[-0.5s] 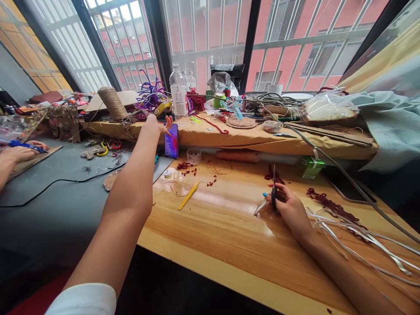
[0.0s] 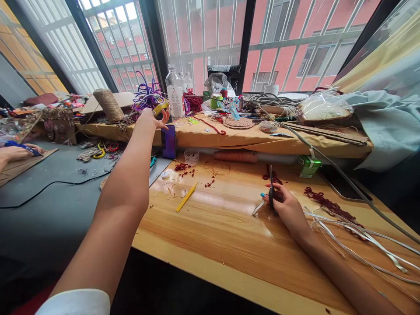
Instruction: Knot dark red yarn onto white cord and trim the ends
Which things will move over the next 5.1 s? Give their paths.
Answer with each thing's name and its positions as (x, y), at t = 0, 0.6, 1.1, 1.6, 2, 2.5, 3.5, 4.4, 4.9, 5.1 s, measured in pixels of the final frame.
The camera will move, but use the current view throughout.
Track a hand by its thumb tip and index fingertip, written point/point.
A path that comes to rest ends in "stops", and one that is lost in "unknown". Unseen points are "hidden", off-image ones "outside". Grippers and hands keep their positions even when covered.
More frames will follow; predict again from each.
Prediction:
black-handled scissors: (271, 189) (271, 189) (277, 189) (268, 194) (267, 195) (263, 196) (256, 198) stops
white cord with dark red yarn knots: (259, 207) (260, 207) (260, 205) (256, 208) (244, 190) (237, 180) (239, 184) stops
left hand: (153, 113)/(164, 114) (167, 147)/(166, 132) (223, 166)/(224, 161) (256, 204)/(254, 205) (240, 187)/(246, 193) (235, 179)/(238, 191) (236, 183)/(238, 193) (238, 184)/(241, 189) stops
right hand: (262, 194)/(265, 186) (262, 194)/(265, 186) (266, 192)/(270, 182) (259, 199)/(259, 187) (259, 198)/(258, 189) (256, 201)/(254, 188) (260, 203)/(254, 189) stops

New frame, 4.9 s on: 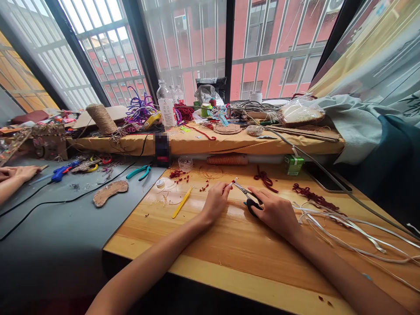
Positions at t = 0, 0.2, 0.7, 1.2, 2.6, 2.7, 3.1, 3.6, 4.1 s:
right hand: (251, 201)/(248, 188) (252, 200)/(247, 189) (253, 201)/(249, 192) (252, 202)/(248, 191) (250, 205)/(245, 196) (250, 203)/(246, 194) (247, 205)/(244, 197) (251, 202)/(248, 189) (254, 203)/(247, 191)

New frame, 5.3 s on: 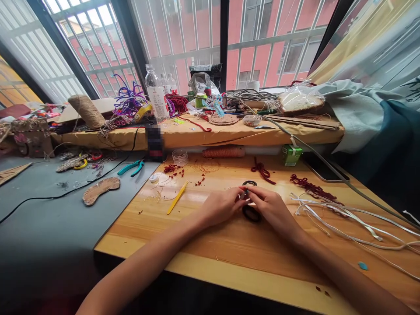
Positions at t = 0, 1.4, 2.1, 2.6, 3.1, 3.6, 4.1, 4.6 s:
left hand: (245, 202)/(242, 198) (240, 195)/(236, 196) (240, 198)/(241, 195) (238, 198)/(241, 198) (240, 202)/(241, 203) (240, 203)/(242, 204) (236, 191)/(236, 192) (240, 194)/(240, 193)
right hand: (247, 191)/(237, 190) (244, 191)/(242, 192) (248, 187)/(259, 200) (247, 191)/(251, 200) (246, 199)/(252, 208) (247, 203)/(255, 209) (242, 191)/(245, 196) (246, 189)/(244, 195)

